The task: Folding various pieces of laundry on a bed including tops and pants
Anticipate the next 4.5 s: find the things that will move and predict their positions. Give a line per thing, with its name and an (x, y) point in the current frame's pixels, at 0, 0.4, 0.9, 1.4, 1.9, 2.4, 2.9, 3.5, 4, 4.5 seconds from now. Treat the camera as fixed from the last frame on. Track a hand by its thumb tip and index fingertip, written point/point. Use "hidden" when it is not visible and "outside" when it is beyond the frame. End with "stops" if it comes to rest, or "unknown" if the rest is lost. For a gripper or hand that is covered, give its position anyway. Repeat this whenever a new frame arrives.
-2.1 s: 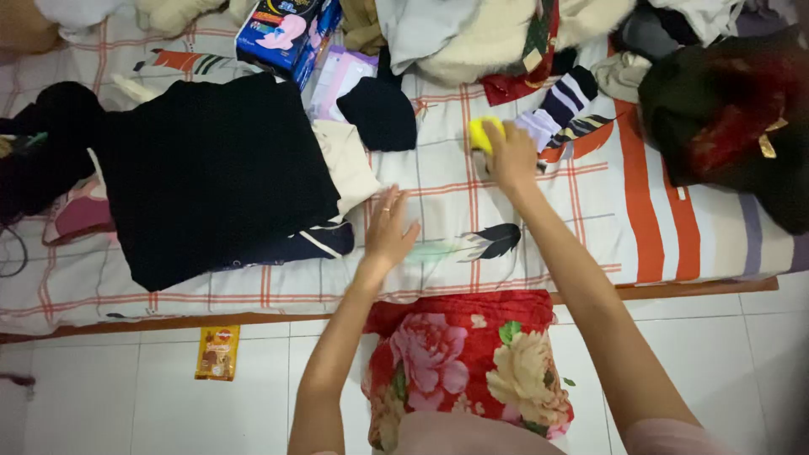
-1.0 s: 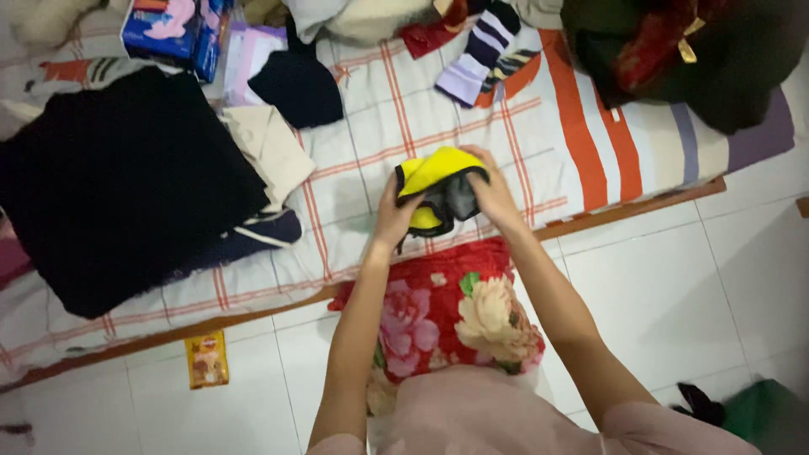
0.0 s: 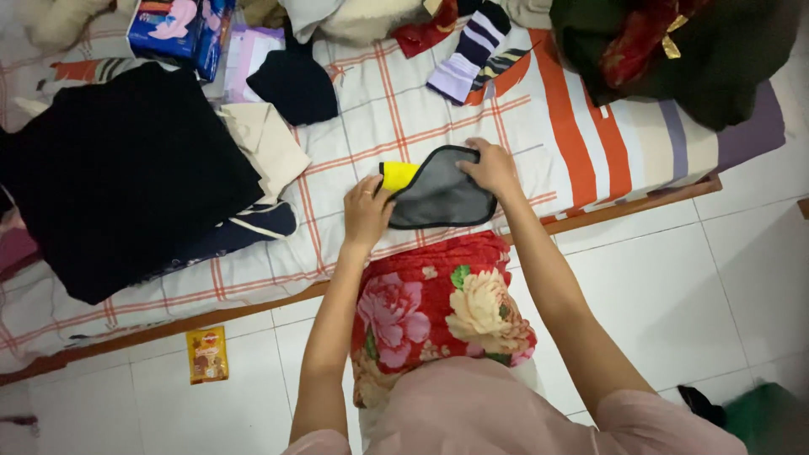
yellow and gray cloth with black trim: (439, 192) (422, 152) (427, 156) (422, 191) (424, 187) (425, 197) (421, 200) (427, 210) (417, 147) (415, 148)
left hand: (392, 203)/(389, 185) (355, 111)/(345, 105) (409, 199)/(393, 172) (396, 204)/(388, 183) (396, 166)/(374, 141) (374, 155)/(373, 144) (387, 234)/(387, 234) (381, 201)/(375, 187) (408, 149)/(400, 125) (387, 147)/(346, 134)
right hand: (458, 164)/(472, 136) (464, 109)/(481, 79) (471, 178)/(471, 158) (448, 190)/(453, 159) (433, 155)/(444, 126) (452, 146)/(453, 134) (476, 212)/(471, 204) (469, 182)/(467, 163) (409, 149)/(412, 118) (454, 127)/(476, 109)

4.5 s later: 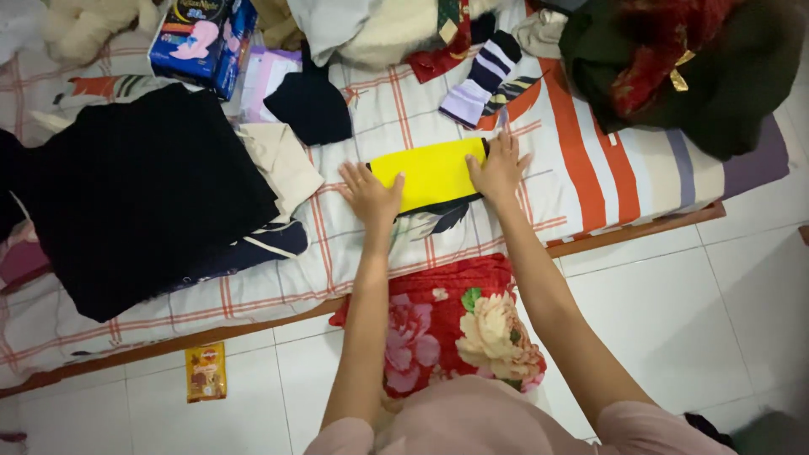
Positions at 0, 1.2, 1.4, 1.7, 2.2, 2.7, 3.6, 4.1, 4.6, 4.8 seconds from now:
yellow and gray cloth with black trim: (427, 176) (482, 165) (570, 161) (589, 172) stops
beige ribbed pants: hidden hidden hidden hidden hidden hidden outside outside outside (362, 62)
light gray hoodie: (335, 23) (335, 23) (335, 23) (335, 23) (335, 23) (335, 23) outside (488, 15) (490, 22) (490, 22)
left hand: (400, 176)/(358, 161) (463, 156)/(460, 154) (558, 179)/(543, 130) (581, 192)/(562, 150) (476, 155)/(464, 123) (396, 158)/(384, 142) (382, 159)/(376, 148) (394, 154)/(378, 138) (389, 150)/(382, 139) (389, 147)/(356, 131)
right hand: (468, 157)/(490, 140) (509, 144)/(507, 138) (594, 135)/(600, 128) (620, 156)/(623, 145) (531, 137)/(537, 115) (389, 60)/(376, 6) outside outside (361, 45)/(364, 37) (376, 126)/(381, 108)

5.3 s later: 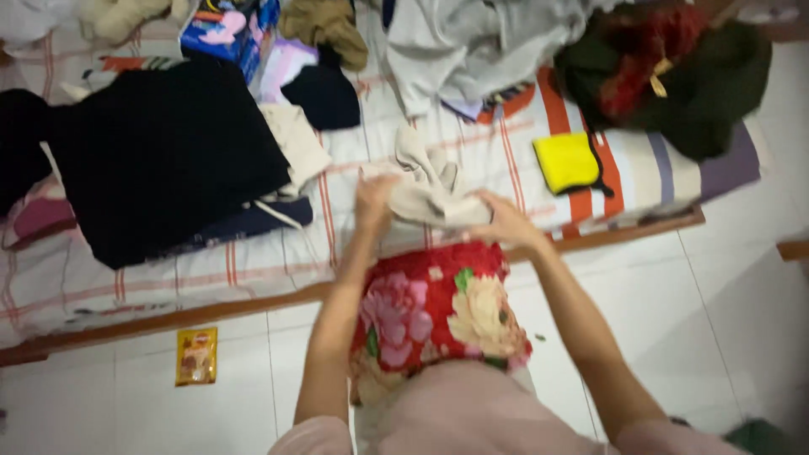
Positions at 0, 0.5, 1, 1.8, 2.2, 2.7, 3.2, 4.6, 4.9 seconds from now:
beige ribbed pants: (430, 187) (458, 240) (456, 222) (461, 241) (495, 232) (494, 246) (488, 255) (392, 273) (389, 263)
left hand: (386, 192)/(398, 179) (377, 210)/(383, 173) (407, 207)/(381, 200) (405, 206)/(404, 188) (431, 259)/(439, 220) (399, 217)/(397, 202) (347, 214)/(358, 211) (374, 250)/(369, 210) (341, 214)/(324, 185)
right hand: (465, 236)/(464, 201) (545, 184)/(536, 171) (502, 192)/(523, 175) (478, 179)/(485, 164) (557, 136)/(556, 137) (581, 134)/(589, 123) (597, 154)/(595, 134) (413, 278)/(398, 278) (434, 270)/(427, 233)

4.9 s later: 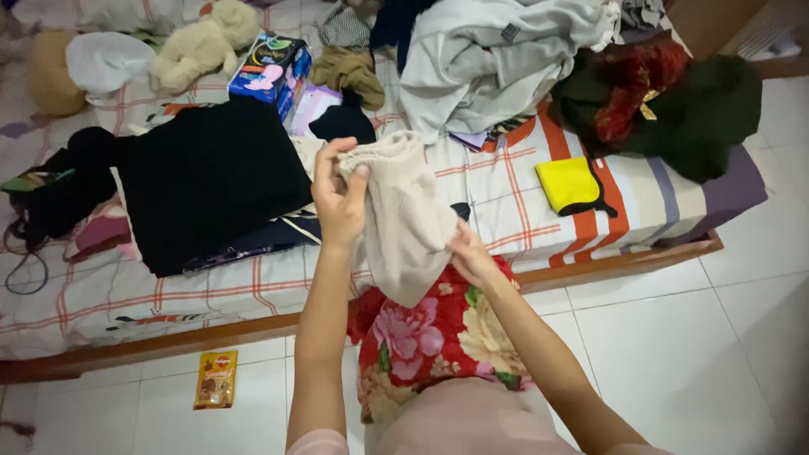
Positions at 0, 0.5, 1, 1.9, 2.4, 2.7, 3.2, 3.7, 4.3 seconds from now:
beige ribbed pants: (404, 215) (422, 138) (445, 195) (473, 202) (446, 198) (433, 229) (417, 258) (418, 213) (422, 243)
left hand: (367, 168)/(355, 145) (320, 159)/(307, 124) (399, 248)/(385, 239) (352, 197)/(335, 188) (404, 148)/(398, 147) (434, 178)/(416, 148) (417, 171)/(409, 160) (341, 191)/(327, 174) (406, 194)/(400, 182)
right hand: (444, 243)/(438, 214) (545, 146)/(557, 122) (442, 234)/(451, 216) (593, 145)/(591, 142) (489, 152)/(497, 136) (488, 180)/(481, 183) (416, 268)/(394, 284) (494, 214)/(474, 198) (464, 221)/(466, 188)

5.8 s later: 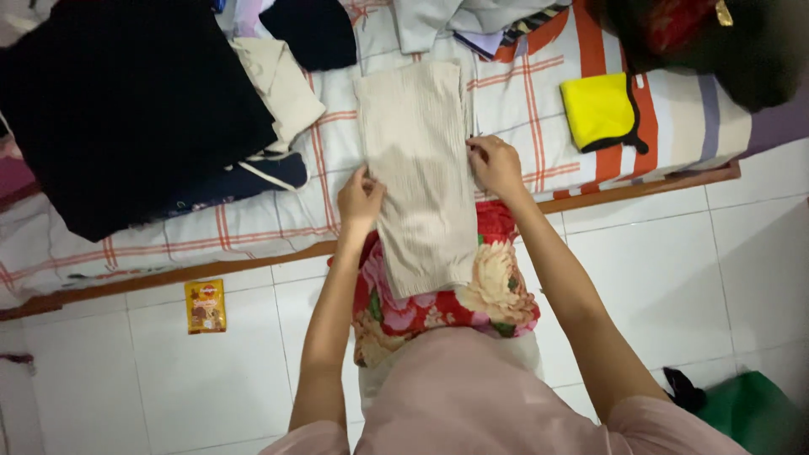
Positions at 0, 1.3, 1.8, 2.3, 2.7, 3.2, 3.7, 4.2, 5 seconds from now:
beige ribbed pants: (420, 177) (430, 194) (433, 177) (435, 179) (440, 176) (435, 225) (414, 196) (401, 146) (397, 159)
left hand: (382, 181)/(369, 169) (390, 101)/(373, 91) (385, 91)/(377, 92) (400, 106)/(390, 109) (391, 123)/(382, 120) (456, 170)/(464, 155) (362, 155)/(367, 149) (332, 72)/(314, 55) (342, 82)/(334, 75)
right hand: (473, 153)/(469, 141) (470, 129)/(480, 136) (469, 101)/(480, 93) (475, 121)/(480, 107) (501, 112)/(507, 103) (447, 187)/(449, 172) (488, 130)/(495, 118) (439, 39)/(442, 6) (343, 42)/(329, 7)

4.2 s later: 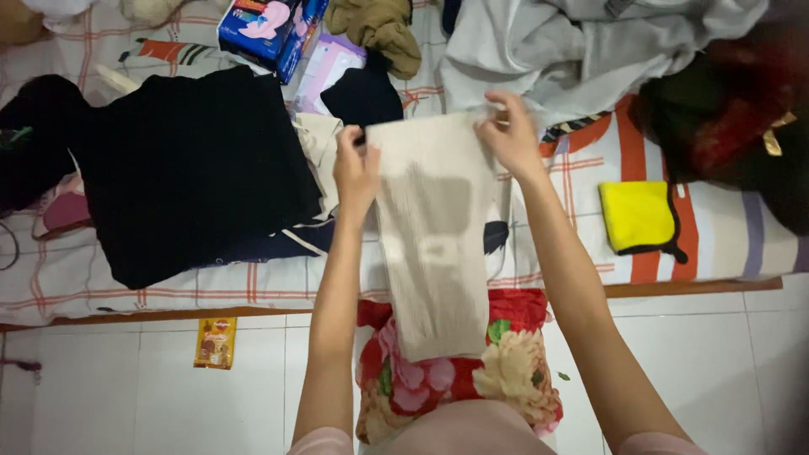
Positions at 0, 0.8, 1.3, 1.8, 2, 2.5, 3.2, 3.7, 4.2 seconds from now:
beige ribbed pants: (434, 230) (427, 234) (421, 226) (421, 226) (421, 226) (421, 224) (429, 224) (425, 222) (434, 210)
light gray hoodie: (588, 53) (588, 53) (588, 53) (588, 53) (588, 53) (588, 53) (568, 60) stops
small black garment: (364, 96) (364, 96) (362, 104) (407, 83) (407, 66) stops
left hand: (374, 146)/(358, 128) (380, 148)/(373, 140) (335, 144)/(284, 136) (332, 153)/(290, 140) (371, 157)/(358, 145) (369, 154)/(357, 155) (374, 141)/(371, 136) (362, 158)/(360, 149) (393, 276)/(402, 264)
right hand: (481, 126)/(487, 97) (386, 114)/(377, 82) (345, 107)/(338, 76) (392, 63)/(402, 45) (411, 120)/(412, 85) (465, 140)/(467, 140) (480, 104)/(485, 92) (462, 134)/(471, 124) (494, 286)/(468, 267)

